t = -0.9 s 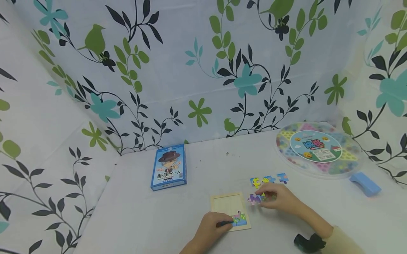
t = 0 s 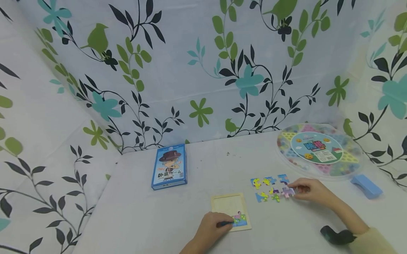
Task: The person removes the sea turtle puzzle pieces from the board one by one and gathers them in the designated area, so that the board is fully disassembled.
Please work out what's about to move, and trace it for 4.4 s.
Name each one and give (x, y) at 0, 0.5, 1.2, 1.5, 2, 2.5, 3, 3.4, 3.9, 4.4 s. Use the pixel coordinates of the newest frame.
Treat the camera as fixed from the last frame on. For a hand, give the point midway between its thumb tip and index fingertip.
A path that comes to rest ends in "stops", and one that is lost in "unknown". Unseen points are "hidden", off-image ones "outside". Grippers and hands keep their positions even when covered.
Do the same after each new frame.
left hand: (230, 222) (231, 223) (230, 223) (230, 223) (229, 222) (221, 222) (213, 223) stops
right hand: (287, 191) (289, 191) (289, 192) (288, 191) (285, 184) (267, 182) (237, 190) (220, 205) (218, 212) (218, 216)

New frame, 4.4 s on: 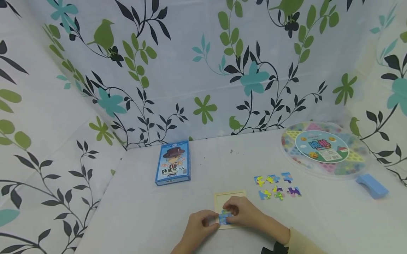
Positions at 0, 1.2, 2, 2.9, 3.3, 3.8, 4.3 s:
blue corner puzzle piece: (224, 219) (224, 219) (224, 218) (224, 219) (224, 216) (223, 213) (226, 211)

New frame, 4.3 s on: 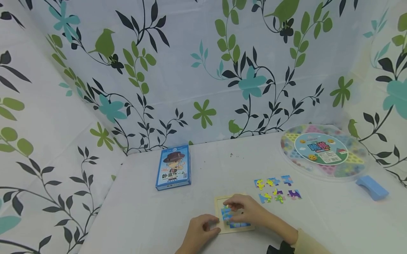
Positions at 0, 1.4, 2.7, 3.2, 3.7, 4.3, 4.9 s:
blue corner puzzle piece: (226, 214) (270, 217) (271, 214) stops
right hand: (223, 211) (265, 215) (261, 201) (233, 213) (234, 219) (233, 223) (232, 223)

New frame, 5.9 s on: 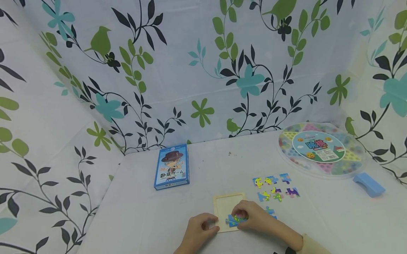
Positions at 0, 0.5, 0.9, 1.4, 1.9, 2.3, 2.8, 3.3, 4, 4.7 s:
blue and green edge puzzle piece: (233, 221) (234, 220) (233, 218) (233, 217) (235, 217) (243, 213) (263, 209) (282, 207) (285, 211) (284, 212)
right hand: (231, 221) (231, 220) (229, 219) (230, 219) (232, 218) (239, 215) (259, 209) (276, 208) (281, 211) (280, 212)

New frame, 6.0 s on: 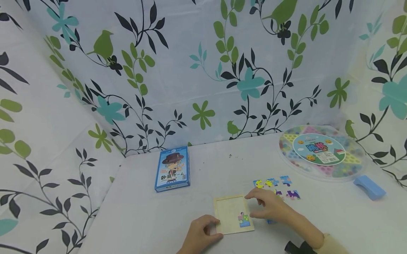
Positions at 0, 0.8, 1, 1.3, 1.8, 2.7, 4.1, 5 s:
pink, green and blue corner puzzle piece: (244, 220) (244, 220) (244, 220) (244, 220) (244, 221) (245, 220) (243, 220) (282, 205)
right hand: (243, 206) (238, 217) (238, 218) (239, 218) (238, 220) (239, 221) (239, 218) (277, 201)

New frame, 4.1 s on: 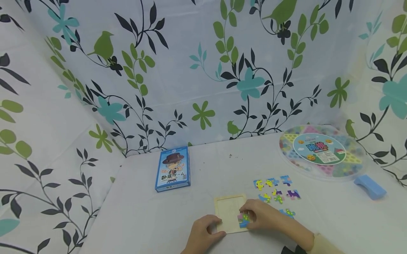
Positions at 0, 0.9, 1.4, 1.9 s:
pink, green and blue corner puzzle piece: (244, 220) (282, 204) (303, 206) (305, 210)
right hand: (240, 218) (277, 201) (299, 204) (301, 209)

